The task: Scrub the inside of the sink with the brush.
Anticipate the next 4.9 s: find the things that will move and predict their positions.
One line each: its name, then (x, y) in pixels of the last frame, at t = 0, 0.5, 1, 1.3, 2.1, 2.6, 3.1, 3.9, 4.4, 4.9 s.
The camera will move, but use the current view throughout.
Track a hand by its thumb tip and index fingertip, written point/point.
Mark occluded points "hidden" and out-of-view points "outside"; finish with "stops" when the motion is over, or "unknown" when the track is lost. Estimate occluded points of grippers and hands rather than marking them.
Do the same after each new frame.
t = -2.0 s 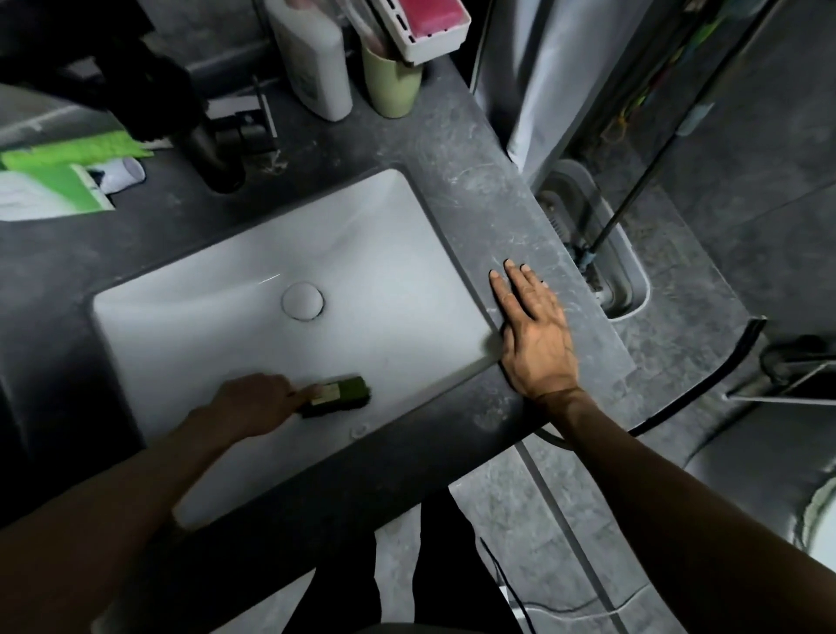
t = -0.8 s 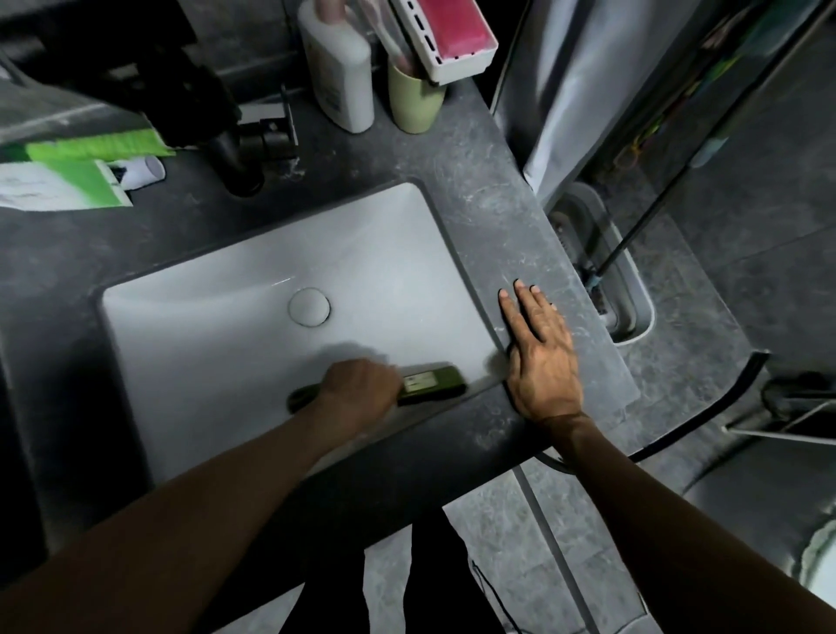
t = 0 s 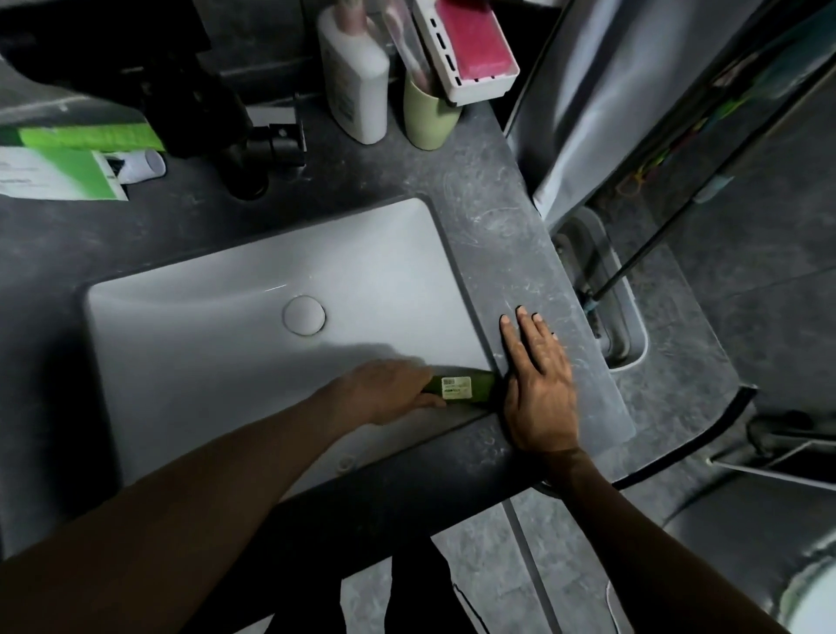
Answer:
green scrub brush: (421, 386) (427, 392) (408, 368) (383, 335) (388, 311) (398, 307) (415, 314) (364, 293) (374, 332) (389, 352)
left hand: (444, 397)/(430, 386) (437, 393)/(424, 401) (427, 366)/(400, 372) (404, 331)/(375, 338) (407, 311)/(384, 309) (418, 308)/(397, 300) (436, 317)/(422, 304) (386, 295)/(369, 288) (398, 331)/(374, 331) (419, 354)/(391, 352)

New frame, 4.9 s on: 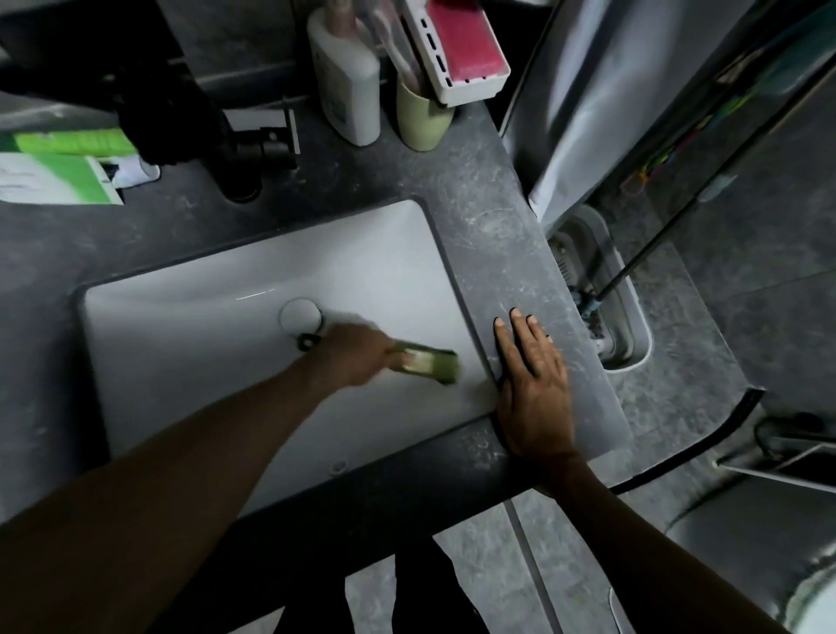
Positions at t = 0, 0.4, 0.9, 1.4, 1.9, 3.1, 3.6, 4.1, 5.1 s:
green scrub brush: (384, 354) (343, 361) (374, 419) (380, 401) (393, 340) (412, 338) (397, 426) (422, 345) (412, 383)
left hand: (413, 356)/(386, 354) (346, 362)/(330, 344) (379, 400)/(386, 406) (350, 408)/(351, 427) (314, 434)/(319, 431) (307, 429)/(313, 435) (312, 427)/(313, 430) stops
right hand: (511, 376)/(508, 322) (512, 375)/(507, 322) (386, 416)/(384, 396) (376, 405)/(384, 391) (396, 339)/(395, 328) (415, 335)/(414, 324) (386, 424)/(376, 418) (418, 341)/(426, 335) (409, 379)/(400, 366)

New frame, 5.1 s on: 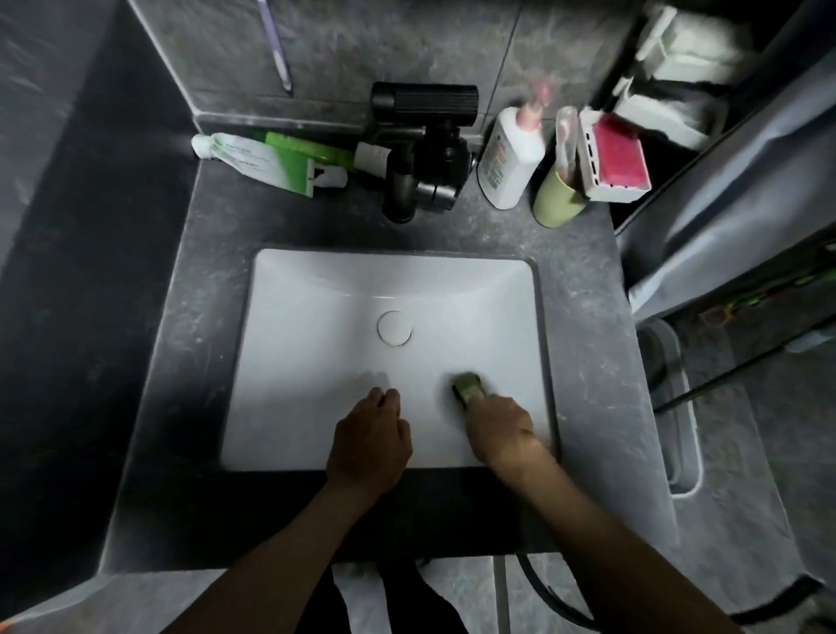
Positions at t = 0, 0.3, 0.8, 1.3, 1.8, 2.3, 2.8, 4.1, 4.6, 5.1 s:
green scrub brush: (483, 412) (475, 380) (474, 408) (481, 392) (498, 335) (494, 363) (457, 395) (486, 327) (488, 325) (449, 340)
left hand: (395, 419)/(392, 423) (402, 424)/(400, 427) (415, 427)/(423, 393) (418, 423)/(425, 391) (417, 424)/(428, 391) (409, 431)/(415, 425) (412, 439)/(414, 437) (416, 426)/(414, 423) stops
right hand: (484, 406)/(475, 394) (480, 383)/(474, 359) (475, 404)/(467, 380) (478, 392)/(477, 377) (495, 335)/(495, 331) (495, 360)/(490, 346) (462, 402)/(449, 372) (477, 329)/(484, 322) (492, 328)/(467, 301) (454, 345)/(438, 320)

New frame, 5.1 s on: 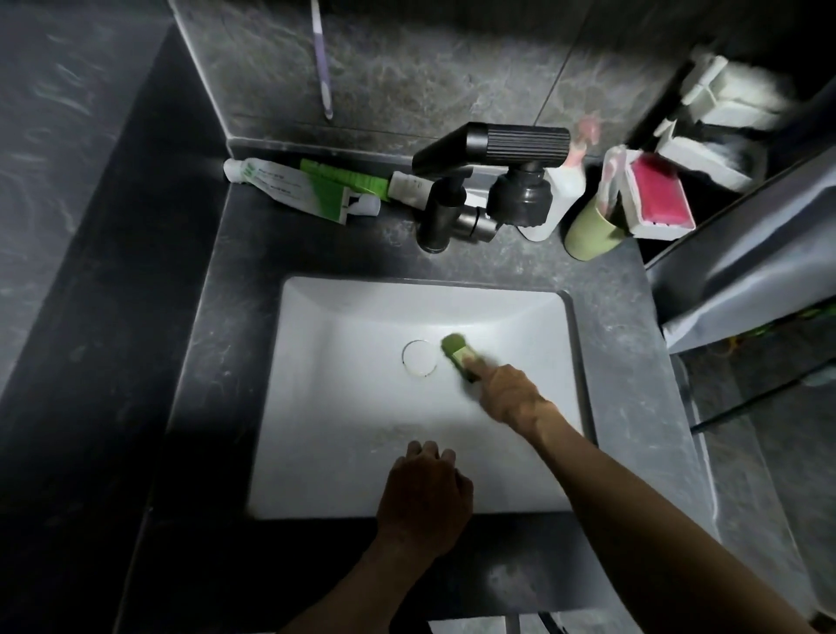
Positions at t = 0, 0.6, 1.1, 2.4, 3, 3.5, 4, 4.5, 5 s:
green scrub brush: (481, 374) (506, 388) (416, 442) (400, 352) (439, 358) (468, 386) (512, 380) (513, 380) (504, 374)
left hand: (458, 469)/(449, 470) (458, 470)/(450, 474) (350, 435)/(349, 420) (346, 348)/(314, 344) (344, 345)/(314, 344) (344, 346)/(314, 346) (353, 368)/(338, 352) (434, 321)/(444, 313) (450, 311)/(456, 316)
right hand: (487, 380)/(468, 353) (513, 401)/(496, 370) (428, 457)/(401, 425) (392, 350)/(395, 347) (443, 361)/(440, 355) (473, 391)/(470, 363) (512, 387)/(513, 377) (509, 377)/(506, 363) (516, 384)/(516, 348)

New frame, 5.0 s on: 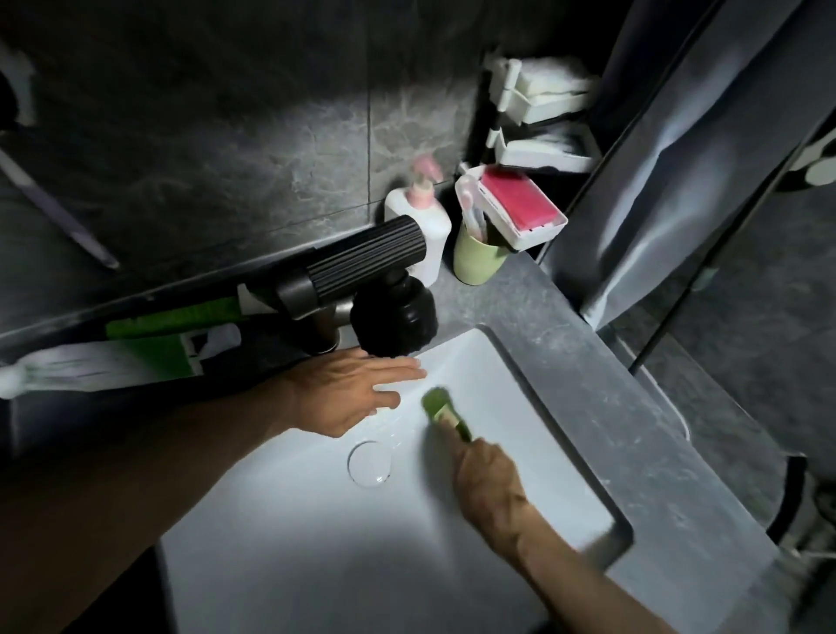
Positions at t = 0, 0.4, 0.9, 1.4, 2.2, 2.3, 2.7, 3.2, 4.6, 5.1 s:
green scrub brush: (465, 443) (461, 469) (500, 412) (474, 472) (481, 423) (485, 424) (490, 434) (476, 470) (485, 421) (503, 458)
left hand: (376, 405)/(386, 406) (361, 381)/(360, 407) (381, 381)/(360, 407) (377, 374)/(365, 403) (380, 378)/(372, 400) (375, 377)/(370, 400) (377, 375)/(369, 401) (382, 373)/(369, 398) (373, 376)/(371, 397) (382, 374)/(376, 399)
right hand: (482, 449)/(463, 407) (467, 471)/(445, 429) (502, 418)/(493, 384) (478, 484)/(480, 430) (479, 413)/(473, 424) (478, 412)/(470, 424) (484, 427)/(477, 435) (471, 464)/(459, 472) (484, 419)/(472, 417) (498, 452)/(488, 453)

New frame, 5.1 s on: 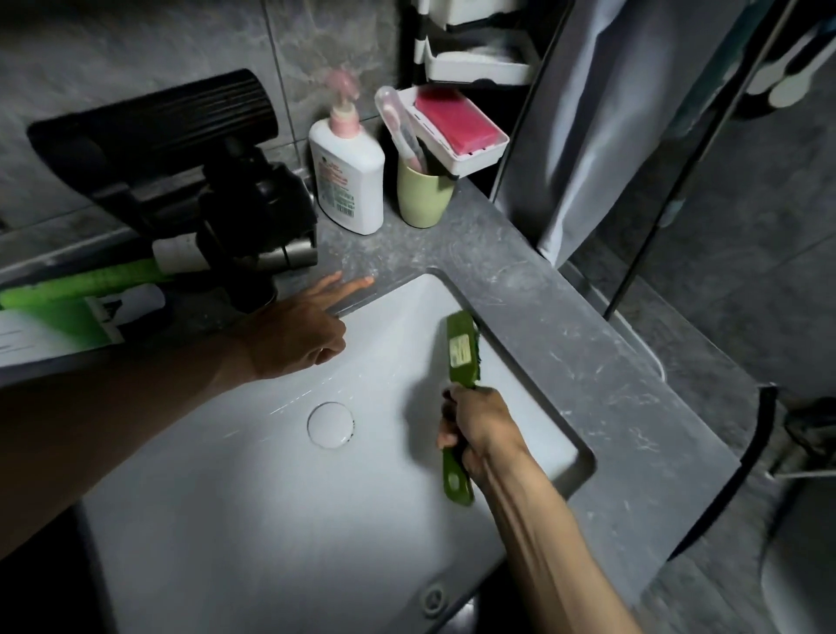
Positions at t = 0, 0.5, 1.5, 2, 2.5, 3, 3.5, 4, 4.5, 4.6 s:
green scrub brush: (461, 401) (487, 452) (446, 417) (417, 399) (490, 432) (498, 434) (484, 394) (490, 398) (525, 470) (510, 423)
right hand: (457, 396)/(446, 397) (473, 436)/(454, 442) (443, 408)/(424, 406) (415, 408)/(399, 396) (487, 426)/(464, 403) (499, 433)/(489, 429) (500, 410)/(489, 399) (512, 434)/(503, 421) (524, 541)/(519, 519) (479, 457)/(500, 458)

